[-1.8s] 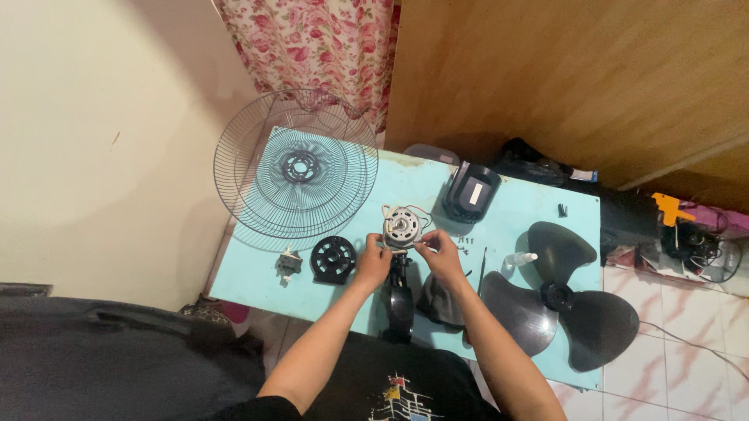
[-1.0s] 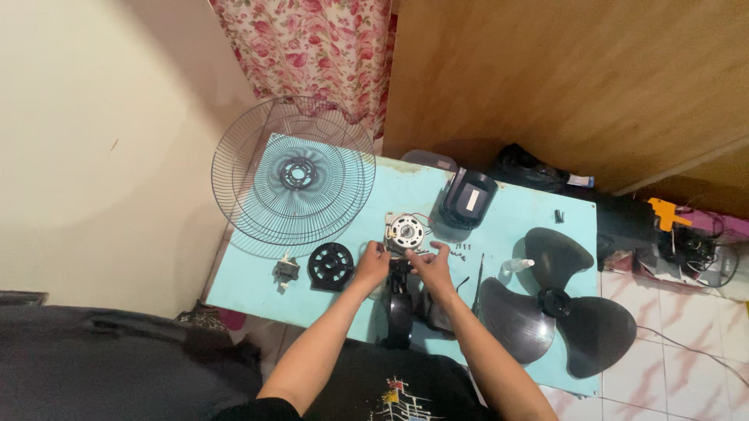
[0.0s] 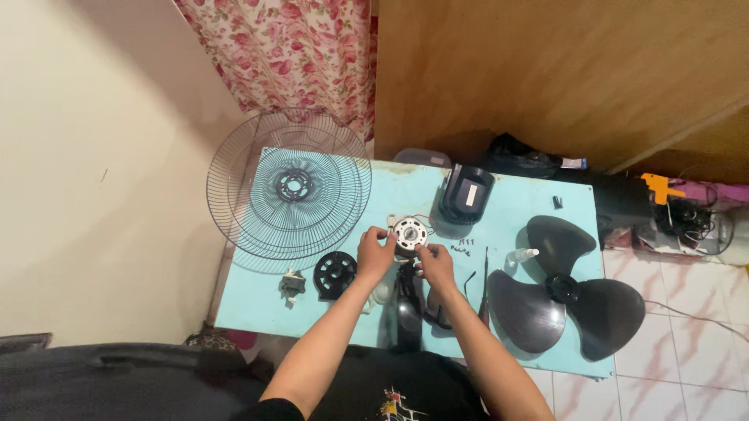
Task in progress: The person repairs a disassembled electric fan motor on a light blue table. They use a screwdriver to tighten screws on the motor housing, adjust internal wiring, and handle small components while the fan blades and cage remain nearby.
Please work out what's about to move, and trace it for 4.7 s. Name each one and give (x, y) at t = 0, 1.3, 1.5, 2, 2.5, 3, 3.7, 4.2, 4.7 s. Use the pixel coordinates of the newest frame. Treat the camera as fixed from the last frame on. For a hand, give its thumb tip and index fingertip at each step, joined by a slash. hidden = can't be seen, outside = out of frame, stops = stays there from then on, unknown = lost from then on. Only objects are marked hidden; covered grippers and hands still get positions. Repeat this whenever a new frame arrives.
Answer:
small black and white oscillation gearbox: (293, 285) (293, 285) (293, 285) (293, 285) (293, 285) (293, 285) (297, 271) (374, 237) (391, 230)
left hand: (395, 233)/(384, 234) (394, 249)/(385, 234) (397, 247)/(388, 233) (392, 247)/(381, 232) (394, 248)/(383, 232) (376, 251)/(362, 239) (308, 270)/(291, 270) (363, 235)/(373, 227) (407, 236)/(381, 223)

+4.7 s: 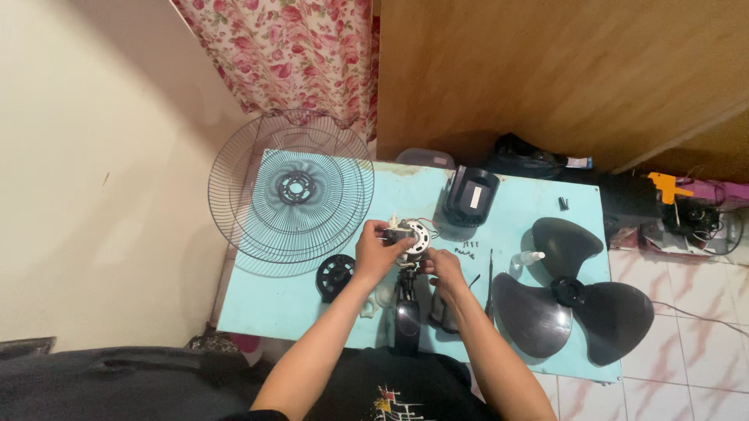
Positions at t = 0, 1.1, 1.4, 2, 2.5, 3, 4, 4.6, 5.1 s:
small black and white oscillation gearbox: (397, 236) (404, 237) (405, 238) (407, 233) (409, 233) (406, 234) (409, 235) (413, 234) (415, 235)
left hand: (413, 242)/(387, 229) (415, 242)/(387, 230) (415, 243)/(393, 228) (416, 241)/(410, 226) (418, 240)/(410, 225) (417, 240)/(409, 225) (418, 240)/(409, 223) (423, 242)/(413, 223) (423, 242)/(415, 223)
right hand: (426, 249)/(427, 257) (428, 256)/(427, 260) (429, 257)/(428, 261) (428, 258)/(427, 261) (437, 257)/(434, 260) (414, 277)/(422, 272) (474, 255)/(476, 250) (474, 261)/(476, 254) (465, 258)/(463, 254)

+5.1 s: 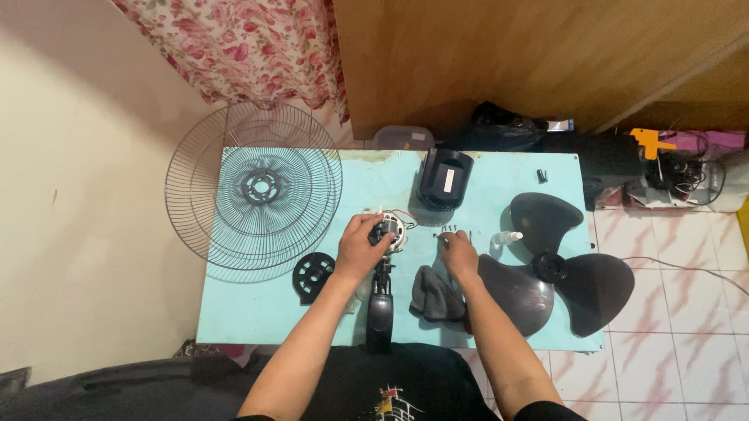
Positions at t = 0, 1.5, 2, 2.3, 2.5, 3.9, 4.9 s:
small dark screw: hidden hidden hidden (448, 245) (448, 243) (395, 233) (398, 235)
right hand: (442, 242)/(441, 238) (445, 251)/(447, 248) (429, 255)/(431, 253) (445, 254)/(448, 244) (446, 249)/(448, 242) (401, 238)/(398, 233) (400, 240)/(401, 235)

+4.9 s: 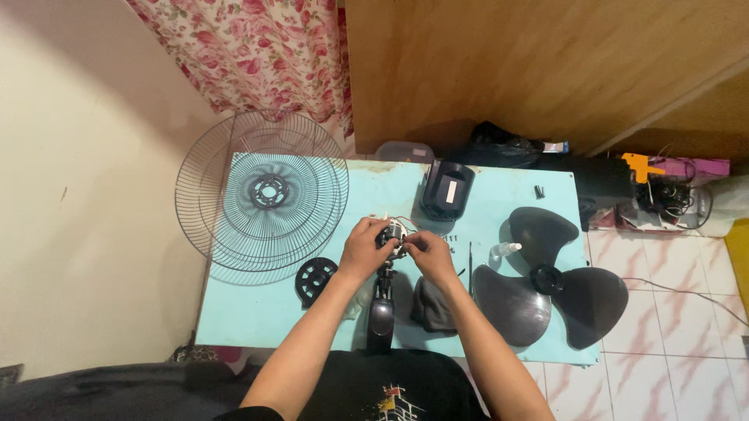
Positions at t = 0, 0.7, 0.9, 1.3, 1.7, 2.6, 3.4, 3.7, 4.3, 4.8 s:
small dark screw: hidden hidden hidden hidden hidden hidden hidden (438, 243) (438, 251) (422, 242)
right hand: (405, 245)/(406, 240) (401, 243)/(405, 241) (405, 244)/(406, 237) (403, 242)/(408, 241) (438, 264)/(442, 261) (455, 264)/(456, 249) (450, 258)/(449, 250) (440, 251)/(439, 242) (436, 253)/(439, 250) (421, 245)/(426, 238)

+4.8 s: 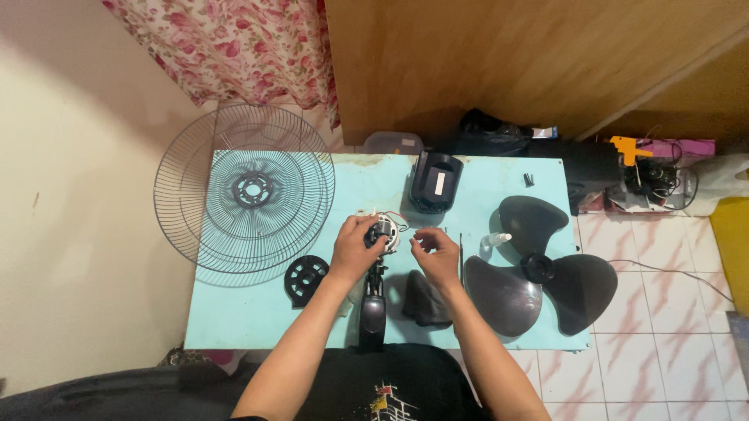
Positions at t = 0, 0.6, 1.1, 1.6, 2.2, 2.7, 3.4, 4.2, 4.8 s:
small dark screw: (413, 239) (397, 237) (391, 235) (392, 236) (391, 237) hidden hidden (388, 242) (386, 244)
right hand: (412, 241)/(417, 234) (397, 241)/(399, 236) (393, 240)/(392, 234) (394, 240)/(396, 235) (394, 242)/(394, 238) (404, 241)/(403, 237) (372, 283)/(379, 270) (392, 249)/(390, 241) (390, 251)/(389, 243)

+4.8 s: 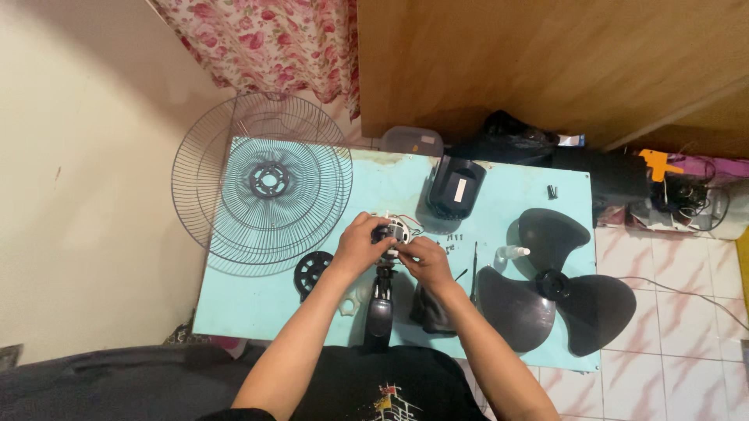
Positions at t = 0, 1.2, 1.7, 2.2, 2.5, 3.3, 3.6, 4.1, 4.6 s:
red-handled screwdriver: (474, 290) (474, 290) (474, 290) (474, 290) (474, 290) (476, 304) (475, 310) (470, 296) (441, 272)
right hand: (399, 255)/(398, 247) (405, 246)/(407, 241) (401, 241)/(404, 237) (413, 245)/(412, 238) (452, 265)/(457, 270) (467, 319)/(478, 321) (472, 318)/(486, 318) (496, 257)/(522, 231) (455, 225)/(478, 196)

